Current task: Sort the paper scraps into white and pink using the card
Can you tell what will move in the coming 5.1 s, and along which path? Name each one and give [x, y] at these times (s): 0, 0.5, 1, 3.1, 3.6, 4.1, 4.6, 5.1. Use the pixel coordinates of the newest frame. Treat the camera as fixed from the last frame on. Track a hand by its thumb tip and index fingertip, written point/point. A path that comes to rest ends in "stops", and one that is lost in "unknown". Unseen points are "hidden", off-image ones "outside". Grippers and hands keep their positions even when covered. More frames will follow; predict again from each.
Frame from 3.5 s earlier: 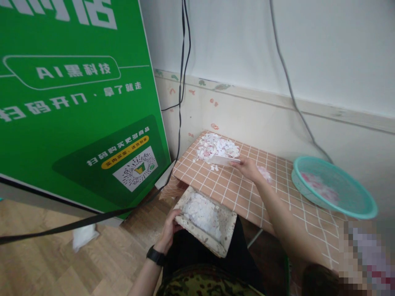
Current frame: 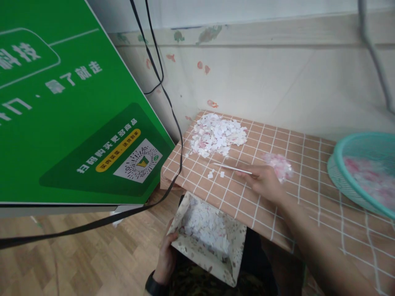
speckled rectangular bin: [209, 235] [207, 232] [206, 231] [203, 228] [203, 227] [204, 226] [215, 240] hidden
white card: [231, 168] [224, 173] [228, 202] [230, 191] [216, 203] [221, 199] [223, 165] [252, 155]
small bunch of white paper scraps: [215, 174] [215, 174] [215, 174] [215, 174] [199, 204] hidden hidden hidden
left hand: [175, 231]/[182, 227] [175, 223]/[179, 218] [176, 221]/[179, 220] [173, 217]/[177, 217] unknown
right hand: [239, 172]/[234, 172] [232, 180]/[232, 183] [240, 205]/[228, 202] [237, 201]/[240, 208] [225, 214]/[219, 208] [229, 210]/[223, 205] [230, 174]/[231, 177] [257, 155]/[262, 161]

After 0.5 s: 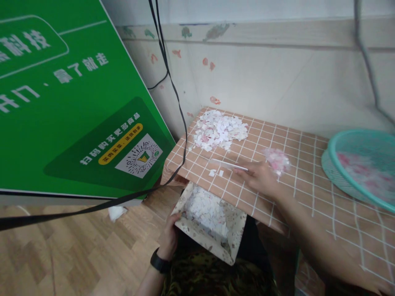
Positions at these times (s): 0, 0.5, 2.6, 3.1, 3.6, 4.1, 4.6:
speckled rectangular bin: [209, 221] [209, 220] [206, 217] [206, 216] [206, 215] [216, 228] hidden
white card: [227, 164] [231, 191] [233, 181] [220, 192] [225, 188] [227, 157] [253, 148]
small bunch of white paper scraps: [216, 173] [216, 173] [216, 173] [204, 191] hidden hidden hidden
right hand: [235, 170]/[234, 174] [243, 193]/[232, 190] [240, 189]/[242, 197] [229, 200]/[222, 196] [233, 197]/[226, 193] [234, 165]/[233, 169] [259, 148]/[262, 154]

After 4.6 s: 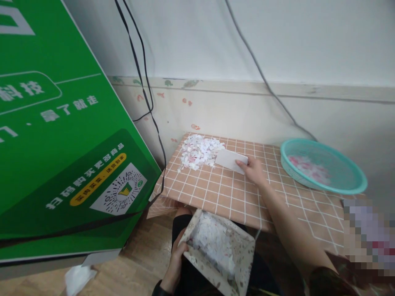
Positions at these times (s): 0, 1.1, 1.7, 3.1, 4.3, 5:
white card: [232, 161] [223, 169] [223, 169] [230, 186] [227, 183] [233, 182]
right hand: [236, 160]/[240, 165] [228, 169]/[226, 165] [226, 169]/[226, 166] [209, 168]/[210, 170] [204, 168]/[207, 170] [213, 170]/[208, 173]

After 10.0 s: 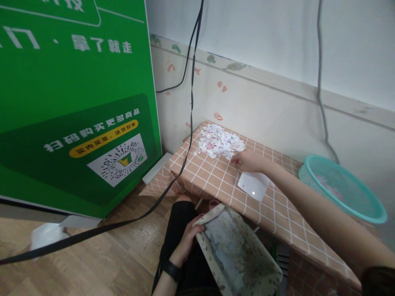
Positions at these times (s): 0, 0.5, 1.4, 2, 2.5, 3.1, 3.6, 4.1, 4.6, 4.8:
white card: [254, 183] [256, 183] [254, 184] [254, 185] [250, 185] [248, 183] [249, 180] [253, 183] [259, 189] [262, 190]
right hand: [238, 164]/[235, 167] [241, 165]/[234, 167] [243, 166]/[235, 167] [235, 166]/[232, 163] [234, 168]/[233, 164] [236, 167]/[233, 165] [234, 165]/[230, 160] [240, 168]/[235, 160] [248, 160]/[247, 160] [269, 163]/[263, 167]

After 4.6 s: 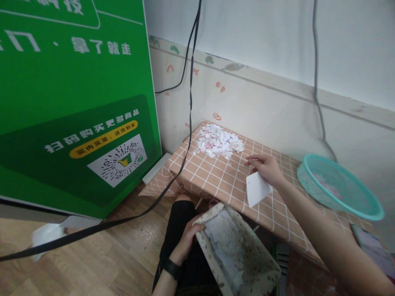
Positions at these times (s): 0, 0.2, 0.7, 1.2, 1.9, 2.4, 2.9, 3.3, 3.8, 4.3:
speckled rectangular bin: [235, 250] [236, 251] [234, 253] [211, 235] [210, 228] [208, 238] [211, 235] [211, 233] [210, 235] [211, 237]
white card: [258, 187] [260, 189] [267, 182] [254, 173] [232, 204] [199, 176] [225, 164] [264, 167] [248, 156] [251, 150]
left hand: [203, 226]/[209, 220] [203, 227]/[209, 221] [203, 224]/[207, 223] [183, 221]/[183, 216] [183, 217]/[184, 211] [184, 218]/[184, 211] [185, 221]/[184, 214] [183, 220]/[182, 212] [184, 221]/[183, 214] [184, 222]/[184, 216]
right hand: [247, 159]/[246, 160] [268, 162]/[261, 166] [278, 174]/[276, 177] [261, 177]/[257, 174] [243, 211]/[233, 203] [203, 189]/[198, 175] [224, 172]/[222, 166] [271, 172]/[267, 167] [254, 158]/[252, 151] [254, 149]/[249, 144]

